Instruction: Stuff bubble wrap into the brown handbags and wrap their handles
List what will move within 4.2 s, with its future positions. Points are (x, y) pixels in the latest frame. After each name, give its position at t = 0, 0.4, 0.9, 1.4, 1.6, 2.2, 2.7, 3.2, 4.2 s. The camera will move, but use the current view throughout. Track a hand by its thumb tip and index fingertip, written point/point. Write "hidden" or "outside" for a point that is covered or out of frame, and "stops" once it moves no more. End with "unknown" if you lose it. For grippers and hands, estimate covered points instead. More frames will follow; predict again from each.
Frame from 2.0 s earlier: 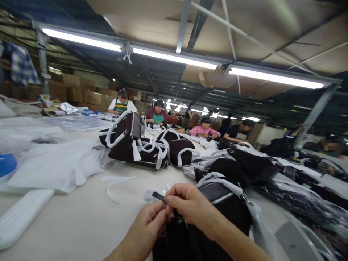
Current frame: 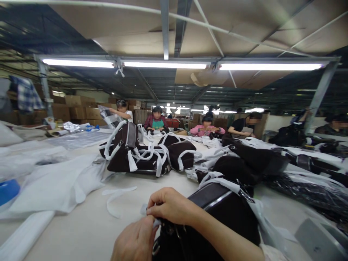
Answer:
white wrapping strip: (156, 223) (158, 223) (155, 214) (156, 212) (157, 212) (157, 212) (157, 210) (157, 214) (156, 215)
left hand: (152, 226)/(155, 226) (153, 226)/(158, 220) (151, 220)/(151, 222) (160, 233)/(149, 214) (158, 231)/(149, 213) (157, 227)/(144, 212) (157, 230)/(150, 218) (147, 224)/(156, 218) (150, 221)/(153, 221)
right hand: (148, 215)/(148, 219) (153, 214)/(152, 217) (159, 199)/(158, 204) (164, 254)/(149, 244) outside/(138, 234) (159, 234)/(156, 227) (168, 215)/(161, 226) (159, 205)/(157, 213) (163, 231)/(149, 206)

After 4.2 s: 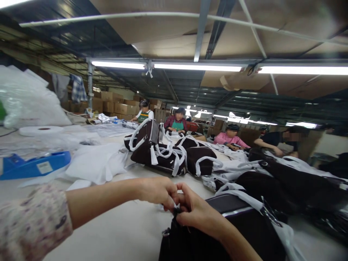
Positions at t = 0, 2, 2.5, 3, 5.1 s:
dark brown handbag with white-wrapped handles: (226, 232) hidden (156, 113) hidden hidden
dark brown handbag with open top: (261, 190) (261, 190) (261, 190) (242, 195) (214, 195)

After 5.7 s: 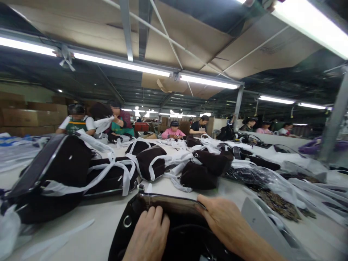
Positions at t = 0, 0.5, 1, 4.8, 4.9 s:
dark brown handbag with open top: (171, 231) (162, 237) (164, 241) (157, 228) (157, 228)
left hand: (156, 227)/(164, 220) (146, 175)/(143, 184) (155, 202)/(162, 200) unknown
right hand: (199, 204)/(202, 212) (205, 220)/(204, 229) (207, 225)/(206, 233) unknown

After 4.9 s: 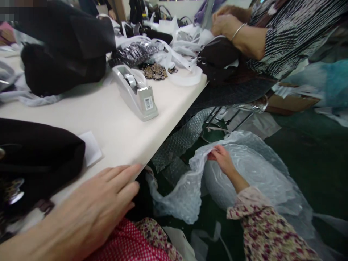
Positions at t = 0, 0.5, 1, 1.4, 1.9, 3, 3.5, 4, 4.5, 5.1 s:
bubble wrap sheet: (190, 188) (201, 191) (105, 148) (48, 149) hidden hidden hidden hidden outside outside
left hand: (126, 201)/(137, 192) (168, 214)/(171, 198) unknown
right hand: (209, 150)/(209, 151) (230, 120)/(229, 126) (280, 73)/(273, 89) (219, 76)/(217, 89) (77, 51)/(121, 83) outside/(31, 158) outside/(29, 148) unknown

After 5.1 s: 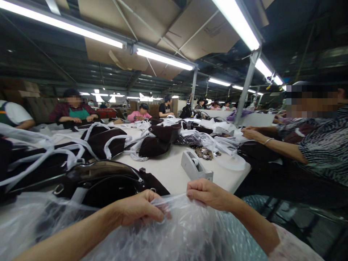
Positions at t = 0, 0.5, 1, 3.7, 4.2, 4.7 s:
bubble wrap sheet: (174, 232) (174, 232) (177, 231) (167, 156) (157, 182) (151, 174)
left hand: (161, 220)/(168, 219) (157, 228)/(167, 224) (169, 212)/(163, 218) (99, 187)/(123, 159) (134, 212)/(134, 208) (117, 226)/(116, 221)

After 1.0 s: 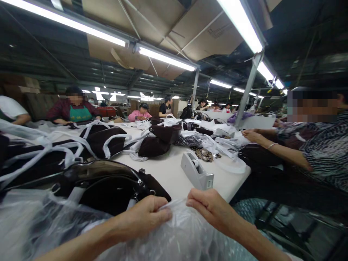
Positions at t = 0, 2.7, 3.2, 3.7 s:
bubble wrap sheet: (177, 236) (169, 159) (157, 185) (151, 176)
left hand: (168, 216)/(162, 221) (96, 191)/(123, 159) (133, 216)/(132, 212) (115, 230)/(113, 225)

